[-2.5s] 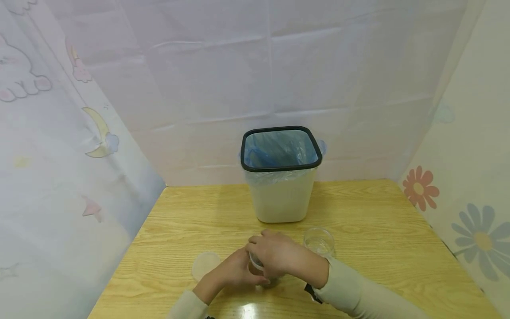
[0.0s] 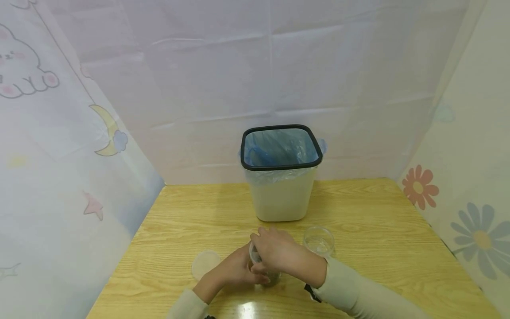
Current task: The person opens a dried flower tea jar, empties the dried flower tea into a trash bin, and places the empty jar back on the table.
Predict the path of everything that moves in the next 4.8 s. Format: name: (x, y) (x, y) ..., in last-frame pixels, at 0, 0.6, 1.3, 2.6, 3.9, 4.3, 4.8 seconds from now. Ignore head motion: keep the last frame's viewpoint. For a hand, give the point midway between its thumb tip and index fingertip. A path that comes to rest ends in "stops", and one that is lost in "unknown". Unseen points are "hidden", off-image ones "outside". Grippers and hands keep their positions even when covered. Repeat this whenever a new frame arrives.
translucent round jar lid: (265, 251) (265, 251) (265, 251) (265, 251) (284, 246) (299, 245) (319, 243)
right hand: (258, 259) (258, 265) (256, 259) (258, 263) (282, 252) (295, 248) (315, 245)

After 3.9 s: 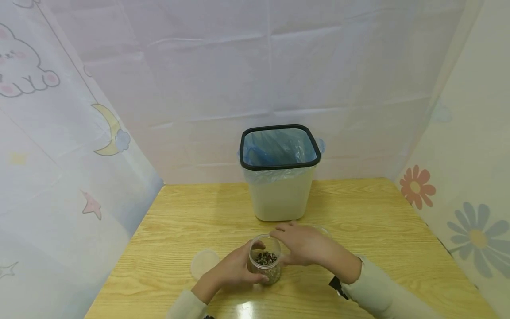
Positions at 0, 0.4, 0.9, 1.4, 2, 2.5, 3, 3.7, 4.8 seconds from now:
translucent round jar lid: (283, 245) (297, 244) (317, 242) (337, 244) (353, 251) (355, 259) stops
right hand: (281, 251) (293, 247) (314, 244) (332, 245) (348, 252) (349, 260) unknown

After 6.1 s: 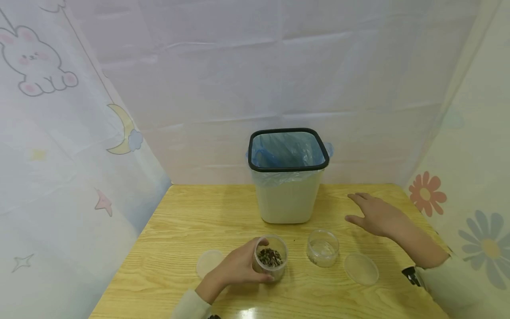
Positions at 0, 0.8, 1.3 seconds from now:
clear jar of dried flower tea: (270, 259) (262, 243) (252, 226)
left hand: (276, 261) (267, 245) (259, 230)
right hand: (352, 209) (341, 170) (331, 161)

